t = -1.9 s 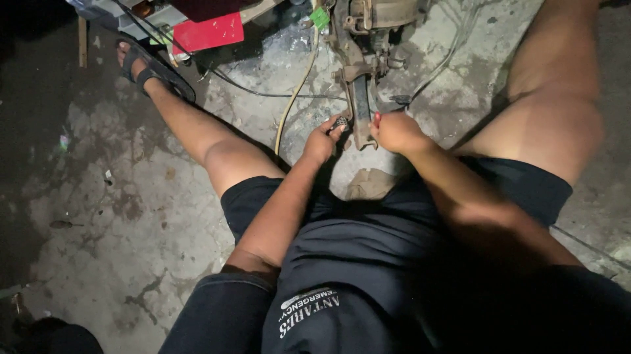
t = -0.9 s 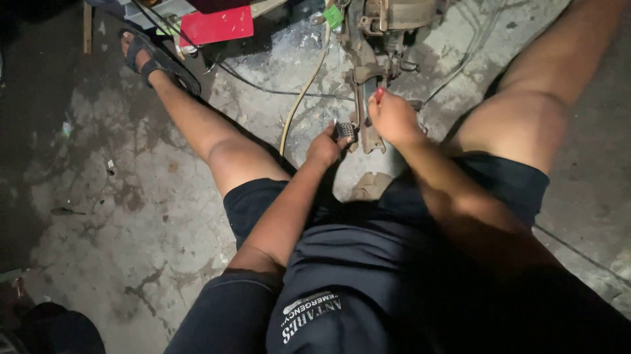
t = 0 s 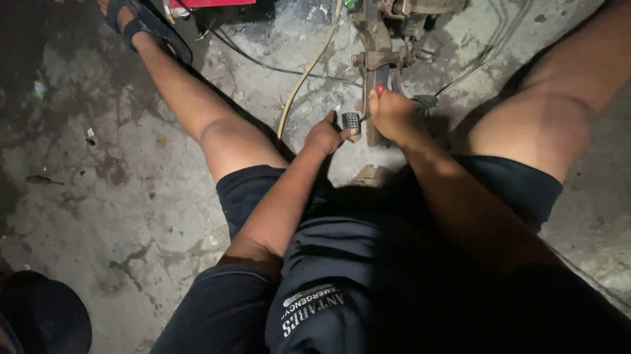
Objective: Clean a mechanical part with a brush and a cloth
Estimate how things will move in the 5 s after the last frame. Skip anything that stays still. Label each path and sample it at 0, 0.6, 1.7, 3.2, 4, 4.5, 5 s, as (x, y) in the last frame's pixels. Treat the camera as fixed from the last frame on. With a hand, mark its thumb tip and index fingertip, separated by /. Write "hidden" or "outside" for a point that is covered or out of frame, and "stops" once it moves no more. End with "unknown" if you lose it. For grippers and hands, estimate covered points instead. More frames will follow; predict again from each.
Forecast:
small red-handled brush: (378, 96) (376, 98) (371, 117) (394, 107) (383, 105) (375, 98) (370, 98)
left hand: (352, 132)/(331, 113) (352, 131)/(332, 116) (355, 130)/(336, 116) (360, 116)/(354, 104) (353, 126)/(339, 119) stops
right hand: (368, 97)/(377, 105) (367, 95)/(376, 101) (364, 121)/(378, 134) (389, 102)/(398, 111) (377, 104)/(378, 116) (373, 94)/(378, 112) (367, 95)/(371, 113)

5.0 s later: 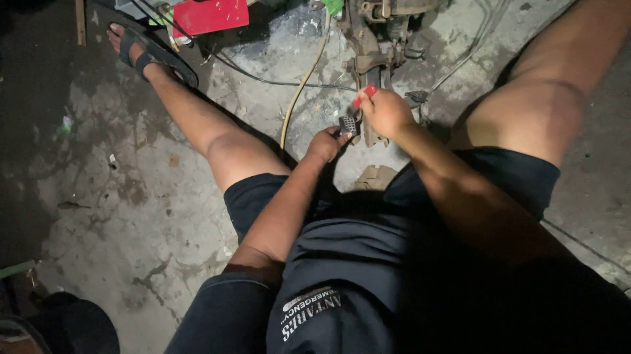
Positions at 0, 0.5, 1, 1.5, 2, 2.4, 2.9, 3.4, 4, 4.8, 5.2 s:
small red-handled brush: (361, 99) (362, 103) (356, 108) (360, 101) (365, 100) (354, 106) (364, 100) (374, 99) (376, 96) (368, 100) (368, 105)
right hand: (357, 97)/(364, 114) (357, 102)/(362, 123) (353, 103)/(358, 126) (353, 96)/(362, 116) (354, 95)/(367, 106) (349, 105)/(357, 116) (357, 101)/(370, 112) (369, 96)/(380, 102) (367, 92)/(376, 98) (362, 95)/(370, 105) (359, 109)/(373, 117)

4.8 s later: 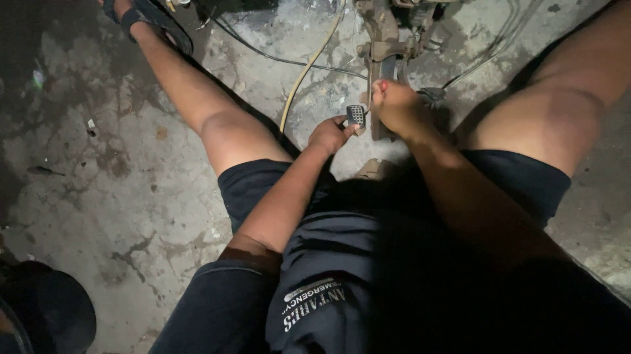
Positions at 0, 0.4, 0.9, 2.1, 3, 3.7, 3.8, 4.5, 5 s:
small red-handled brush: (380, 92) (379, 96) (382, 98) (407, 100) (387, 97) (393, 82) (388, 100) (366, 158) (366, 158)
black multi-pin connector: (355, 115) (355, 116) (359, 112) (370, 82) (370, 82) (370, 82) (370, 82) (370, 82) (368, 87)
small brown cloth scrap: hidden hidden hidden hidden (312, 109) (340, 117) (334, 113) (369, 112) (388, 89)
left hand: (356, 126)/(346, 119) (356, 126)/(347, 120) (365, 119)/(355, 115) (346, 142)/(353, 123) (323, 107)/(315, 100) (339, 111)/(340, 109) (334, 108)/(332, 106) (366, 120)/(357, 108) (370, 81)/(369, 73)
right hand: (375, 86)/(381, 97) (370, 101)/(382, 110) (372, 100)/(386, 109) (412, 98)/(404, 117) (390, 99)/(392, 117) (400, 83)/(394, 89) (392, 105)/(391, 121) (371, 121)/(372, 108) (393, 92)/(398, 82)

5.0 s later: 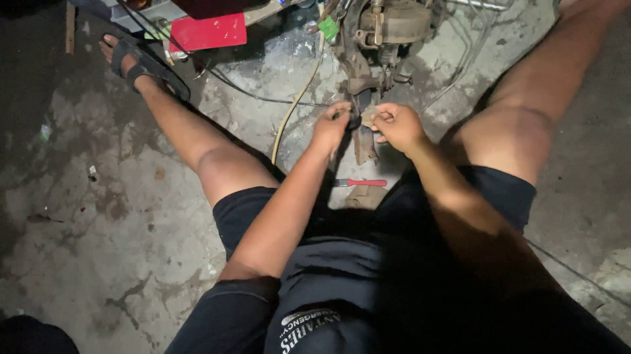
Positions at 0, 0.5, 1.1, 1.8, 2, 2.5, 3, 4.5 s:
black multi-pin connector: (352, 117) (343, 138) (344, 141) (342, 144) (343, 142) (343, 142) (343, 130) (341, 142)
small brown cloth scrap: (370, 117) (352, 131) (348, 128) (344, 131) (346, 128) (342, 135) (414, 109) (358, 131)
left hand: (352, 111)/(351, 105) (348, 139)/(345, 139) (349, 147)/(344, 141) (349, 147)/(344, 140) (350, 148)/(344, 140) (349, 147)/(345, 142) (351, 131)/(347, 136) (346, 151)/(336, 154)
right hand: (374, 120)/(377, 111) (350, 134)/(346, 129) (349, 134)/(348, 134) (347, 134)/(352, 141) (348, 134)/(353, 139) (351, 139)/(352, 143) (419, 107)/(420, 108) (356, 137)/(358, 131)

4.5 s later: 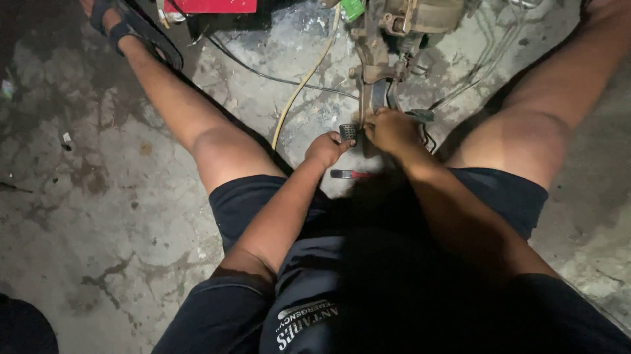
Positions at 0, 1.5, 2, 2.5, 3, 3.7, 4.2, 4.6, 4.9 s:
black multi-pin connector: (348, 132) (349, 133) (348, 132) (345, 132) (348, 131) (350, 131) (350, 122) (351, 129) (365, 117)
small brown cloth scrap: (368, 123) (389, 72) (371, 77) (379, 72) (369, 72) (364, 76) (349, 115) (352, 121) (380, 105)
left hand: (354, 142)/(341, 144) (354, 143)/(338, 141) (353, 142)/(339, 141) (353, 140)/(340, 140) (354, 140)/(340, 140) (356, 140)/(340, 139) (367, 126)/(360, 127) (360, 127)/(358, 131) (363, 109)/(365, 120)
right hand: (366, 129)/(368, 122) (392, 73)/(392, 69) (363, 90)/(369, 83) (379, 70)/(386, 72) (368, 68)/(376, 72) (360, 76)/(367, 79) (348, 114)/(346, 117) (358, 111)/(351, 111) (385, 100)/(383, 96)

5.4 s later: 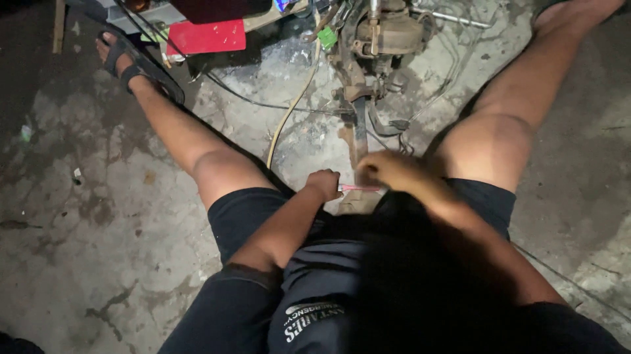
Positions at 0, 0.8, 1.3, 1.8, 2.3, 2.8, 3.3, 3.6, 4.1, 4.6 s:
small red-handled brush: (355, 188) (331, 175) (376, 138) (392, 107) (376, 105) (369, 111) (371, 109) (369, 109) (405, 85) (427, 89)
black multi-pin connector: (347, 118) (347, 118) (347, 118) (344, 121) (347, 139) (337, 142) (337, 139) (339, 137) (345, 129) (349, 120)
left hand: (341, 194)/(336, 181) (315, 183)/(315, 183) (349, 158)/(353, 153) (342, 108)/(339, 117) (349, 132)/(346, 136) (346, 144)/(342, 143) (346, 140)/(335, 131) (347, 132)/(340, 130) (344, 116)/(340, 122) (327, 107)/(337, 119)
right hand: (368, 172)/(362, 170) (356, 185)/(356, 184) (382, 109)/(363, 134) (398, 100)/(385, 105) (374, 97)/(370, 107) (363, 110)/(367, 122) (367, 101)/(369, 120) (371, 102)/(375, 114) (408, 81)/(403, 82) (438, 71)/(421, 95)

